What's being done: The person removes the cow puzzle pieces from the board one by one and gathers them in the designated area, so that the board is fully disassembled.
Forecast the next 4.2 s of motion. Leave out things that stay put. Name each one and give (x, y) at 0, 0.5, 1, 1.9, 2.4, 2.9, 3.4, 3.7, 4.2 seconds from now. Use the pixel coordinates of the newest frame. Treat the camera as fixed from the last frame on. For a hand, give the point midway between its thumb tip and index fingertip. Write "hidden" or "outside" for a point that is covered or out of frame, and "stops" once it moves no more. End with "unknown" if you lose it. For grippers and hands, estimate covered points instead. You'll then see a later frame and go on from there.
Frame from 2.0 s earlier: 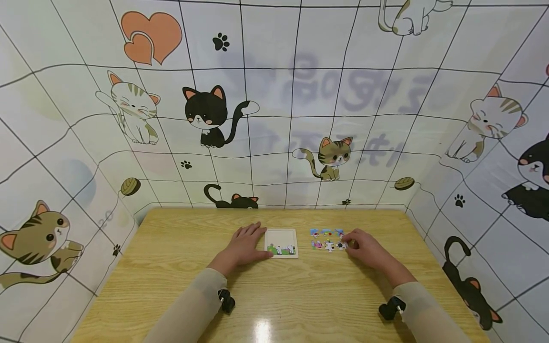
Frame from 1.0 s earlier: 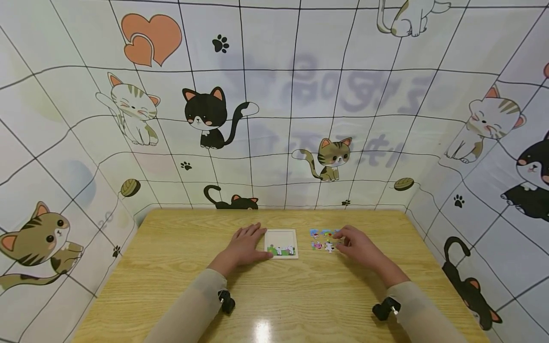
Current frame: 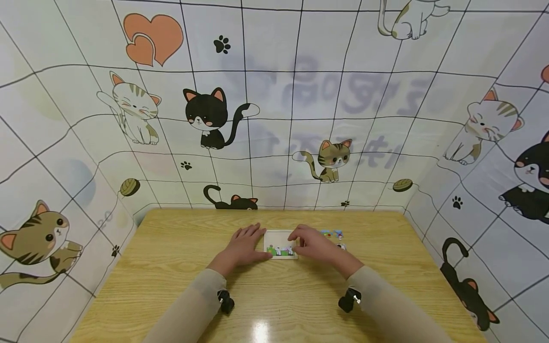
right hand: (294, 245) (279, 248) (274, 251) (275, 251) (275, 251) stops

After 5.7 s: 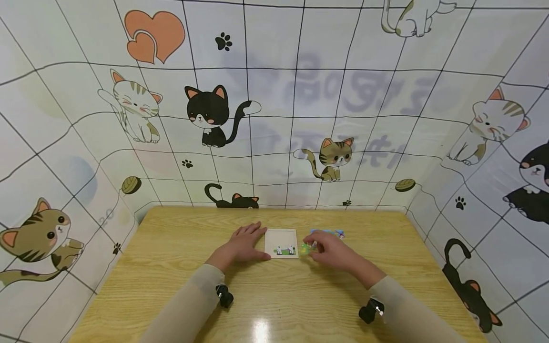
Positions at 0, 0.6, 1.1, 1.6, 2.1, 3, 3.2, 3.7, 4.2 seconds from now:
green grass corner puzzle piece: (307, 249) (317, 250) (318, 253) (319, 259) (320, 259) (319, 258) (319, 258) (318, 257) hidden
right hand: (310, 249) (320, 250) (323, 252) (323, 258) (323, 259) (323, 259) (323, 259) (320, 257) (301, 252)

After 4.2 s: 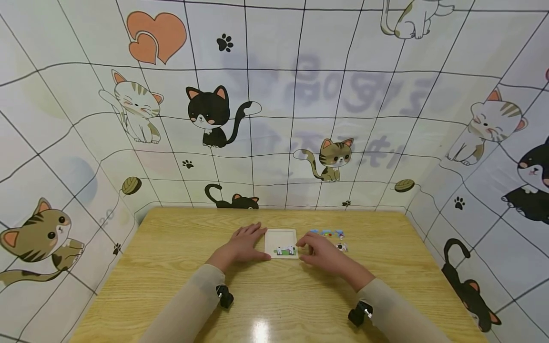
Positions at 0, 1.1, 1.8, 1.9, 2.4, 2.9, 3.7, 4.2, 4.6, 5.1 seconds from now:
green and white cow-leg edge puzzle piece: (282, 252) (282, 252) (281, 251) (281, 251) (281, 250) (282, 251) (287, 249) (298, 248) (309, 249) (319, 249)
right hand: (302, 253) (282, 253) (283, 253) (283, 253) (283, 253) (284, 254) (288, 251) (299, 251) (310, 251) (320, 251)

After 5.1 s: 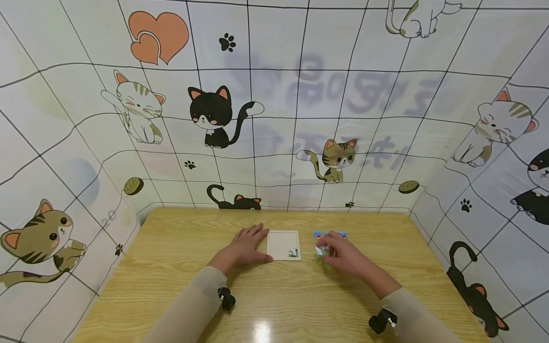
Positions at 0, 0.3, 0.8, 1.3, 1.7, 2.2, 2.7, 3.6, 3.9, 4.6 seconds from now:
green and white cow-leg edge puzzle piece: (322, 252) (327, 254) (334, 258) (336, 260) (336, 262) (336, 262) (335, 262) hidden hidden hidden
right hand: (323, 253) (329, 255) (335, 260) (337, 262) (337, 264) (338, 264) (338, 263) (319, 254) (311, 252) (293, 254)

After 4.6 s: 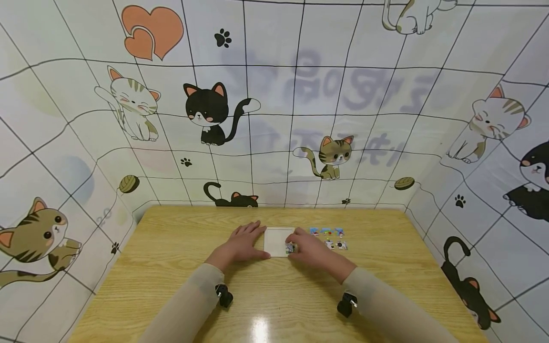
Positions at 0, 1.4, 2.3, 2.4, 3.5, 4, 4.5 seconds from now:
white cow-leg corner puzzle piece: (291, 249) (290, 248) (291, 247) (292, 247) (310, 247) (323, 247) (333, 248)
right hand: (291, 250) (290, 252) (292, 250) (292, 250) (310, 249) (324, 248) (334, 249)

